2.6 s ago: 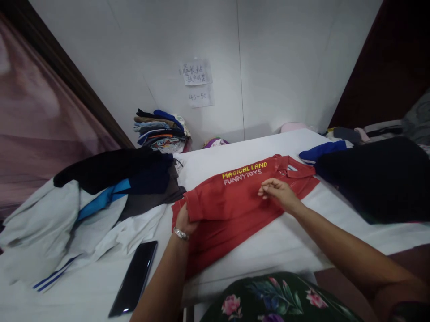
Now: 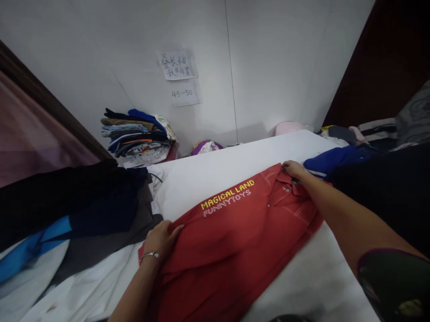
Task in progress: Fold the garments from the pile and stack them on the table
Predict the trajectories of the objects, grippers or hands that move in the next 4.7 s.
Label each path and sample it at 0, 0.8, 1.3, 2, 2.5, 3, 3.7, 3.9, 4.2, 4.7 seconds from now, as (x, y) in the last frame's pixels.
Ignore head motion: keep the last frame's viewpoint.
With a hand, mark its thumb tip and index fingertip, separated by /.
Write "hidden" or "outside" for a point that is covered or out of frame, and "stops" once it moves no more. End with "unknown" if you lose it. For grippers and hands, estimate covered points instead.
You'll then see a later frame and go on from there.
red long-sleeved polo shirt: (232, 236) (231, 236) (232, 238) (233, 234) (235, 237) (249, 234) (249, 237) (250, 243) (249, 239) (247, 238)
left hand: (182, 225)/(173, 232) (181, 225)/(173, 232) (179, 221)/(175, 231) (179, 219)/(177, 228) (179, 221)/(179, 223) (157, 251)/(156, 250) (151, 259)/(145, 250) (145, 268)/(142, 253) (150, 278)/(151, 265) (179, 237)/(177, 233)

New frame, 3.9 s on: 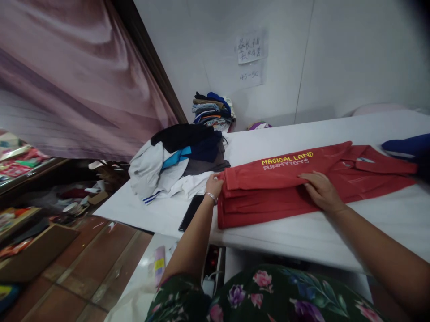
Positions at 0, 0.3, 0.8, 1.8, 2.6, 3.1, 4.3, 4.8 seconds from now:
red long-sleeved polo shirt: (296, 184) (295, 183) (293, 184) (281, 186) (286, 187) (295, 185) (285, 184) (282, 183)
left hand: (222, 180)/(219, 173) (223, 186)/(223, 181) (240, 172)/(239, 171) (238, 173)/(237, 177) (236, 178)/(236, 179) (236, 211)/(237, 203) (226, 205)/(236, 193) (258, 191)/(254, 179)
right hand: (305, 184)/(298, 177) (304, 191)/(296, 188) (296, 191)/(288, 185) (300, 166)/(302, 158) (342, 184)/(336, 180) (288, 211)/(280, 200) (285, 206)/(278, 195) (290, 181)/(284, 174)

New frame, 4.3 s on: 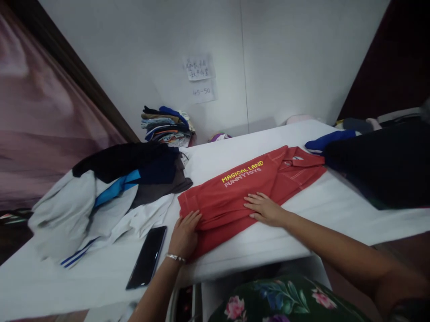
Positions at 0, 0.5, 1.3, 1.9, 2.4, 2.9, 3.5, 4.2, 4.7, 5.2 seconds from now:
red long-sleeved polo shirt: (247, 193) (243, 194) (242, 193) (241, 195) (242, 194) (242, 192) (249, 192) (254, 191) (256, 189) (251, 194)
left hand: (191, 233)/(202, 216) (224, 207)/(218, 195) stops
right hand: (250, 216)/(243, 206) (249, 190)/(244, 184) (266, 158)/(273, 155) (271, 156)/(277, 154) (272, 172)/(273, 164) (308, 172)/(304, 167) (291, 181)/(288, 174) (254, 198)/(249, 189) (248, 204)/(243, 194) (247, 203)/(241, 193)

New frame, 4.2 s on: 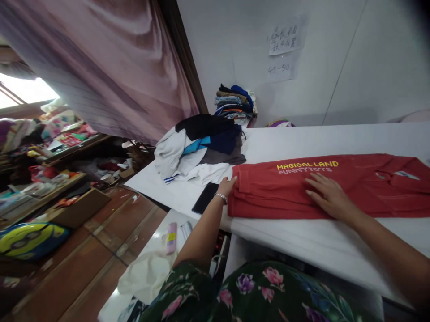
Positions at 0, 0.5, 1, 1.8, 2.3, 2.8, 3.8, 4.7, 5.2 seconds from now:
red long-sleeved polo shirt: (312, 186) (314, 185) (305, 188) (298, 187) (283, 186) (289, 186) (315, 199) (313, 197) (300, 197)
left hand: (237, 177)/(230, 178) (246, 176)/(238, 176) (245, 170)/(244, 172) (247, 173)/(243, 168) unknown
right hand: (309, 193)/(304, 182) (297, 196)/(294, 185) (297, 194)/(293, 183) (295, 194)/(292, 182) (408, 188)/(422, 179) outside (301, 207)/(297, 192) (301, 206)/(297, 192) (340, 174)/(347, 163)

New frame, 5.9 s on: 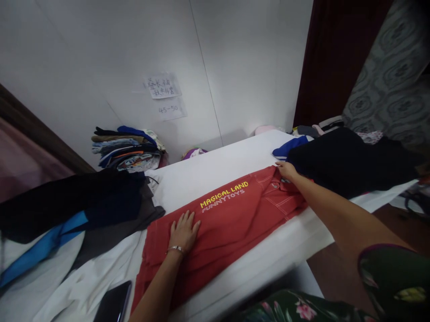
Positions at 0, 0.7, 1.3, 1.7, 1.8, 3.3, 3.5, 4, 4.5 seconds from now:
red long-sleeved polo shirt: (231, 222) (232, 222) (234, 220) (235, 219) (236, 219) (239, 217) (238, 217) (232, 219) (230, 220)
left hand: (197, 222)/(194, 213) (196, 223)/(193, 213) (198, 222)/(194, 213) (201, 223)/(197, 213) (210, 233)/(207, 225) (180, 268)/(193, 248) (175, 270)/(187, 254) (168, 273)/(179, 252) (168, 270)/(177, 252)
right hand: (278, 166)/(275, 163) (277, 169)/(274, 168) (265, 178)/(264, 173) (273, 200)/(267, 197) (277, 208)/(271, 203) (294, 206)/(284, 202) (298, 202)/(288, 199) (302, 200)/(295, 195) (302, 195)/(293, 189)

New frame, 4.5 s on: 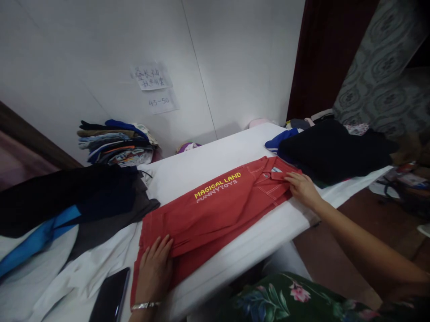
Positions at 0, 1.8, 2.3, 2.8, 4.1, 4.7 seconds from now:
red long-sleeved polo shirt: (223, 209) (236, 204) (236, 203) (237, 204) (227, 210) (226, 214)
left hand: (165, 257)/(173, 241) (156, 239)/(145, 236) (175, 232)/(167, 225) (187, 214)/(177, 210) (196, 205)/(187, 200) (194, 205)/(186, 200)
right hand: (290, 184)/(282, 179) (215, 223)/(211, 209) (217, 222)/(213, 210) (214, 219)/(211, 207) (255, 164)/(251, 162) (263, 160)/(264, 159)

